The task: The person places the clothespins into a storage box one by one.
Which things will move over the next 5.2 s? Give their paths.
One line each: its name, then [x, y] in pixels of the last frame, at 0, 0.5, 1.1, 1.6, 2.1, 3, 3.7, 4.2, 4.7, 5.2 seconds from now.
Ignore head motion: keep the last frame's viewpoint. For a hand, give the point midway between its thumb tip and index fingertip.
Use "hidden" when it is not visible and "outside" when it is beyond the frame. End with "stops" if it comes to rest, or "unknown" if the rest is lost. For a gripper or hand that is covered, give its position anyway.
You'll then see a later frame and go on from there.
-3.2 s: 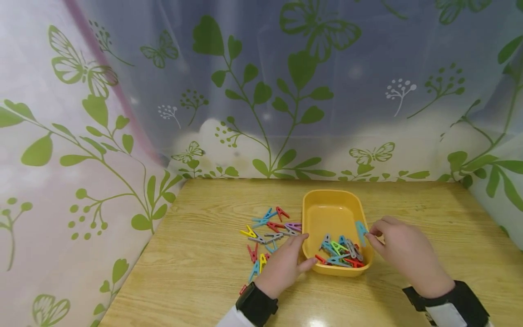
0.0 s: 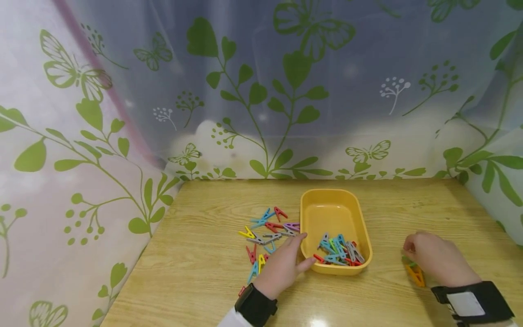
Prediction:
green clothespin: [408, 261] [404, 256] [400, 252] [375, 226] hidden hidden [349, 232] stops
right hand: [398, 248] [396, 252] [394, 242] [366, 223] [334, 235] [333, 241] [367, 239] [397, 256] [399, 262] [403, 262]

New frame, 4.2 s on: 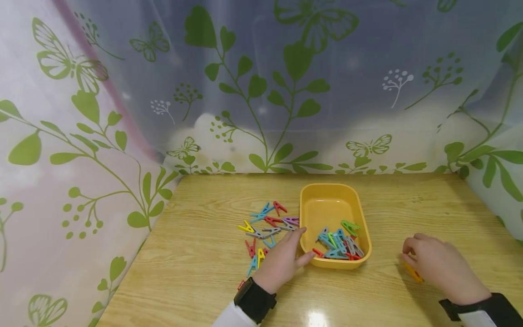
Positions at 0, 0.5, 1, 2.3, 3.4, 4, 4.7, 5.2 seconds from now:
orange clothespin: [414, 272] hidden hidden hidden hidden [313, 247] [318, 244] [318, 244]
right hand: [396, 251] [398, 256] [401, 257] [343, 230] [316, 247] [318, 241] [350, 202] [347, 204]

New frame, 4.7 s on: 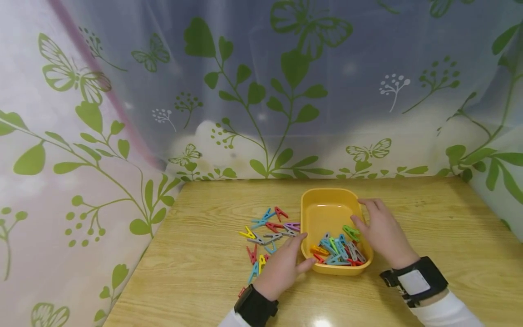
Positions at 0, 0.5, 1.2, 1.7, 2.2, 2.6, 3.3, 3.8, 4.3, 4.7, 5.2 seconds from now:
yellow clothespin: [248, 233] [248, 233] [248, 233] [248, 233] [248, 233] [247, 233] [244, 235] [244, 224] [275, 224] [302, 232] [323, 251]
left hand: [308, 241] [308, 241] [308, 241] [291, 229] [247, 227] [246, 231] [240, 234] [242, 226] [270, 226] [295, 232] [313, 247]

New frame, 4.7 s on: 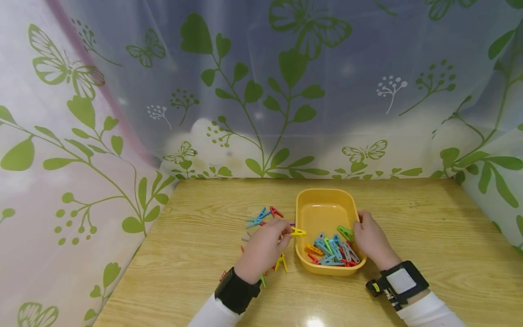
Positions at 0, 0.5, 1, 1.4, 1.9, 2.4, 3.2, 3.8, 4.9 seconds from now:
yellow clothespin: [297, 233] [317, 251] [318, 258] [318, 259] [316, 260] [311, 258] stops
red clothespin: [246, 254] [246, 254] [246, 254] [246, 254] [246, 254] [246, 254] [246, 254] [246, 254] [248, 237]
left hand: [290, 232] [308, 247] [309, 253] [308, 253] [308, 253] [283, 232] [243, 241] [243, 248] [247, 236]

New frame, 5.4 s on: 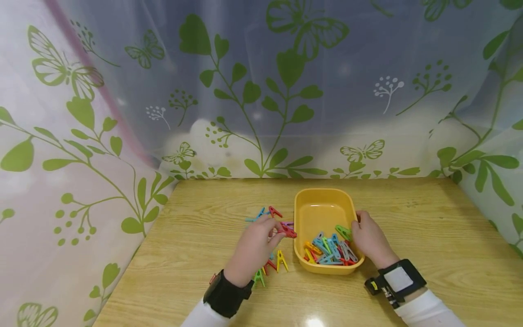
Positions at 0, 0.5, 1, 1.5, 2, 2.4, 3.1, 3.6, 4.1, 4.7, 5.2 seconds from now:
red clothespin: [288, 231] [315, 245] [311, 250] stops
yellow clothespin: [281, 261] [281, 261] [281, 261] [281, 261] [281, 261] [281, 261] [281, 261] [281, 259] [282, 260] [284, 244] [299, 236]
left hand: [283, 232] [309, 241] [306, 246] [305, 246] [295, 237] [279, 239] [277, 260] [277, 263] [276, 262] [276, 248] [291, 239]

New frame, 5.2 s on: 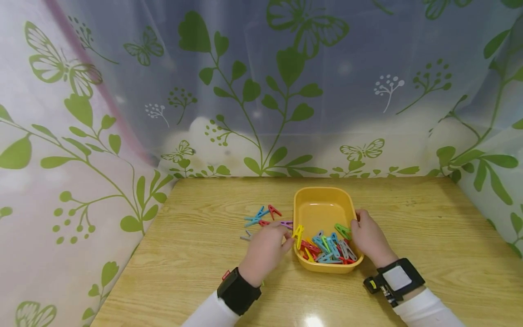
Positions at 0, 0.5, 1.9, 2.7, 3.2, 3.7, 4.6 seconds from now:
yellow clothespin: [298, 235] [309, 240] [312, 252] stops
left hand: [290, 238] [300, 241] [300, 245] [270, 239] [265, 258] [263, 266] [265, 277]

